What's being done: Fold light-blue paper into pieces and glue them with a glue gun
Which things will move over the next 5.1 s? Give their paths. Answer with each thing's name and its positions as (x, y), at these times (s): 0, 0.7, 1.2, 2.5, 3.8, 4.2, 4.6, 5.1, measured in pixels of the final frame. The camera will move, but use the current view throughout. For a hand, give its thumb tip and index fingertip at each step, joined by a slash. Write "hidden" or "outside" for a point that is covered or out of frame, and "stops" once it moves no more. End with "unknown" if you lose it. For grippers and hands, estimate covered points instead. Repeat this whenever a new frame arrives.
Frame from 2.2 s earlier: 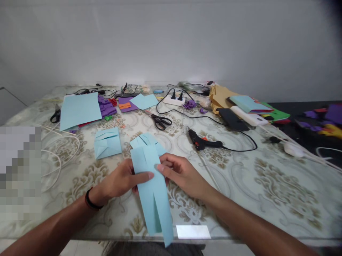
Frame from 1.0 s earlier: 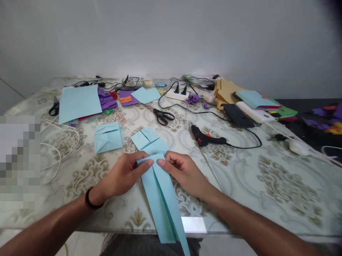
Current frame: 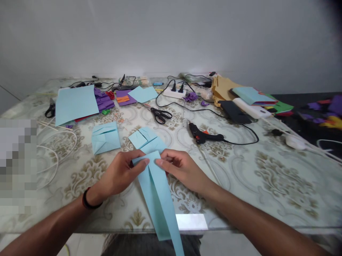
long folded light-blue paper strip: (157, 195) (154, 186) (150, 173) (141, 155) (148, 169) (148, 180) (150, 189) (152, 196)
left hand: (149, 159)/(144, 168) (149, 157)/(148, 163) (150, 160)/(148, 162) (147, 157)/(141, 165) (151, 161)/(155, 168) (149, 158)/(150, 165) (149, 158)/(149, 162) (149, 157)/(144, 163)
right hand: (154, 163)/(162, 169) (151, 167)/(163, 172) (150, 167)/(169, 174) (151, 165)/(165, 174) (154, 163)/(161, 169) (153, 164)/(162, 172) (152, 165)/(160, 169) (151, 165)/(160, 169)

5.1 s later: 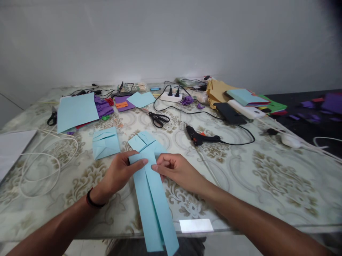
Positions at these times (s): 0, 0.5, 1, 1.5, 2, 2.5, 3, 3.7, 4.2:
long folded light-blue paper strip: (151, 199) (154, 203) (158, 207) (163, 198) (145, 172) (153, 188) (148, 186) stops
left hand: (148, 160)/(143, 166) (148, 161)/(147, 165) (150, 165)/(148, 174) (149, 163)/(145, 170) (133, 145)/(131, 150) (148, 184)/(156, 178) (130, 193)/(150, 184) (123, 197)/(148, 187) (138, 198)/(151, 187)
right hand: (150, 168)/(158, 172) (150, 168)/(160, 173) (153, 162)/(158, 169) (149, 169)/(159, 174) (152, 169)/(162, 173) (161, 178)/(163, 179) (168, 204)/(155, 192) (178, 204)/(158, 194) (170, 201)/(159, 194)

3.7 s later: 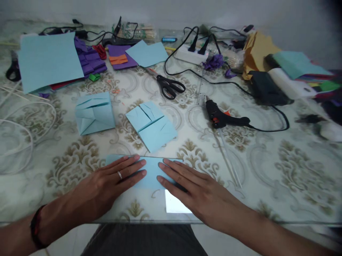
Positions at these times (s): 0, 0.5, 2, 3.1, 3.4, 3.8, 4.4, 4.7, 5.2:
long folded light-blue paper strip: (148, 172) (149, 172) (151, 176) (153, 173) (154, 174) (150, 173) (147, 164) (148, 166) (138, 158)
flat folded light-blue paper piece: (151, 126) (151, 126) (151, 126) (151, 126) (151, 126) (147, 121) (150, 106) stops
left hand: (116, 182)/(147, 174) (134, 183)/(151, 172) (130, 180)/(147, 168) (125, 176)/(145, 168) (127, 175)/(142, 171) (139, 172)/(152, 158) (146, 150)/(143, 158) (149, 152)/(145, 160) (135, 144)/(133, 154)
right hand: (180, 191)/(158, 180) (171, 188)/(159, 180) (167, 179)/(153, 168) (189, 196)/(165, 180) (201, 194)/(180, 183) (159, 153)/(151, 149) (156, 147)/(153, 148) (156, 153)/(153, 155) (180, 139)/(179, 140)

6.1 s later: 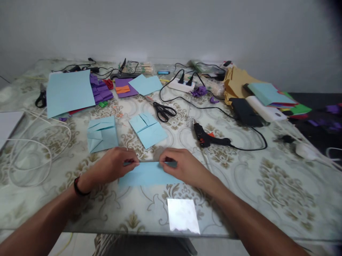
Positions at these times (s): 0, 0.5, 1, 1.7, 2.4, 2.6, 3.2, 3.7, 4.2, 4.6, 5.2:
long folded light-blue paper strip: (148, 174) (149, 173) (149, 175) (148, 175) (147, 186) (148, 183) (165, 162) (158, 167) (152, 181) (142, 189) (149, 174)
left hand: (136, 162)/(136, 167) (137, 161)/(138, 165) (145, 169)/(148, 162) (138, 170)/(143, 174) (146, 193)/(145, 183) (141, 188)/(147, 178) (141, 157)/(142, 155) (150, 172)/(147, 180) (151, 176)/(142, 185) (148, 178)/(128, 185) (147, 166)/(141, 179)
right hand: (165, 164)/(162, 167) (161, 162)/(159, 165) (156, 165)/(154, 167) (158, 173)/(155, 175) (156, 198)/(158, 187) (156, 195)/(152, 177) (155, 165)/(158, 165) (150, 169)/(155, 171) (150, 170)/(154, 171) (160, 159)/(163, 160) (151, 166)/(155, 170)

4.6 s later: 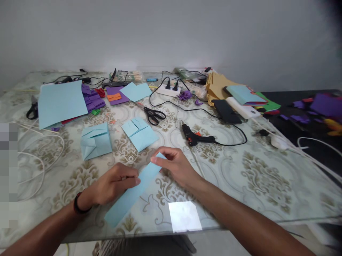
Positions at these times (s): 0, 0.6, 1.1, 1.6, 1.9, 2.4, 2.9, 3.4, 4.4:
long folded light-blue paper strip: (136, 189) (142, 175) (142, 195) (145, 193) (139, 192) (115, 153) (130, 158) (135, 165) (138, 178)
left hand: (141, 178)/(123, 188) (140, 168)/(135, 181) (140, 171)/(135, 180) (140, 170)/(136, 182) (139, 167)/(132, 176) (106, 136)/(106, 139) (131, 153)/(128, 152) (127, 153)/(123, 155) (140, 166)/(139, 169)
right hand: (150, 160)/(154, 161) (143, 167)/(148, 171) (141, 173)/(152, 179) (142, 167)/(148, 171) (138, 176)/(147, 180) (144, 190)/(148, 193) (142, 175)/(140, 161) (148, 161)/(149, 164) (143, 172)/(150, 171)

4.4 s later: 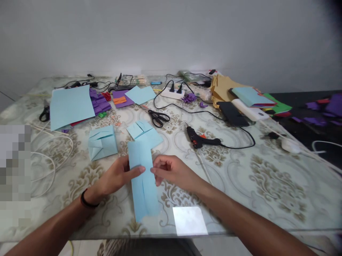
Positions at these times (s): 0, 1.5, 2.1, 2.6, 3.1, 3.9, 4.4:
long folded light-blue paper strip: (143, 179) (138, 170) (145, 173) (153, 186) (150, 183) (148, 175) (148, 182)
left hand: (145, 167)/(145, 170) (142, 175)/(129, 185) (147, 172)/(146, 175) (142, 174)/(143, 171) (139, 169)/(140, 171) (139, 164)/(139, 167) (142, 172)/(145, 176)
right hand: (148, 172)/(155, 172) (168, 145)/(170, 150) (151, 171)/(158, 170) (152, 174)/(155, 176) (160, 175)/(158, 175) (158, 164)/(157, 164) (152, 174)/(152, 177)

